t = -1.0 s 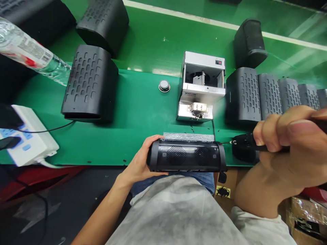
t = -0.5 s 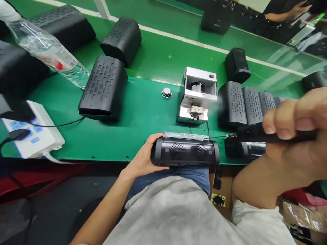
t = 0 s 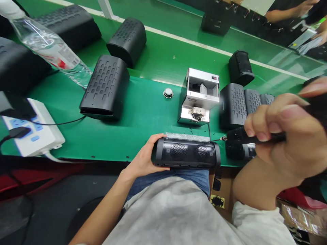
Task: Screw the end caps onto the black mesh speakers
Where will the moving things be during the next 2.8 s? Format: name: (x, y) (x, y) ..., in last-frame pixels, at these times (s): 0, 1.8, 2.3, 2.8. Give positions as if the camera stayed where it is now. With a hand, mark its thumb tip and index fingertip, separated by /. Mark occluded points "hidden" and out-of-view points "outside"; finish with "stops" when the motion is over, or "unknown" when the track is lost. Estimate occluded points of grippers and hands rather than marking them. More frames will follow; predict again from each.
black electric screwdriver: (276, 134) hidden hidden outside
black mesh speaker: (186, 154) (195, 156) (193, 156) (193, 154)
left hand: (170, 168)/(165, 136) (180, 170)/(172, 132) (178, 168)/(171, 134) (177, 165)/(170, 133)

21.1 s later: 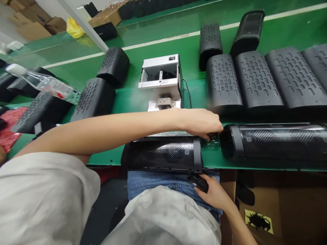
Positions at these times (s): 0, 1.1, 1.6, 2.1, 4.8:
black electric screwdriver: (200, 182) hidden hidden hidden outside
small round metal disc: (213, 137) (141, 102) (134, 105) stops
left hand: (206, 138)/(210, 138) (145, 106)/(141, 103) (132, 159)/(135, 125) (153, 171)/(138, 129) (154, 162)/(149, 132)

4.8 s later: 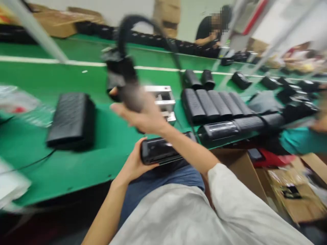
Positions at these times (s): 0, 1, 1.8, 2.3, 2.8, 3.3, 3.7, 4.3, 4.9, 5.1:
black electric screwdriver: (128, 82) (172, 82) (146, 97) (143, 88) (171, 69) (177, 63) (182, 77) (193, 98) (198, 95) (202, 94)
right hand: (99, 104)/(113, 97) (155, 83)/(162, 73) (115, 114)/(136, 106) (126, 115)/(134, 103) (135, 85)/(148, 77) (152, 75)/(164, 70) (166, 79)/(175, 71) (188, 85)/(189, 73) (175, 103)/(184, 100) (179, 102)/(187, 101)

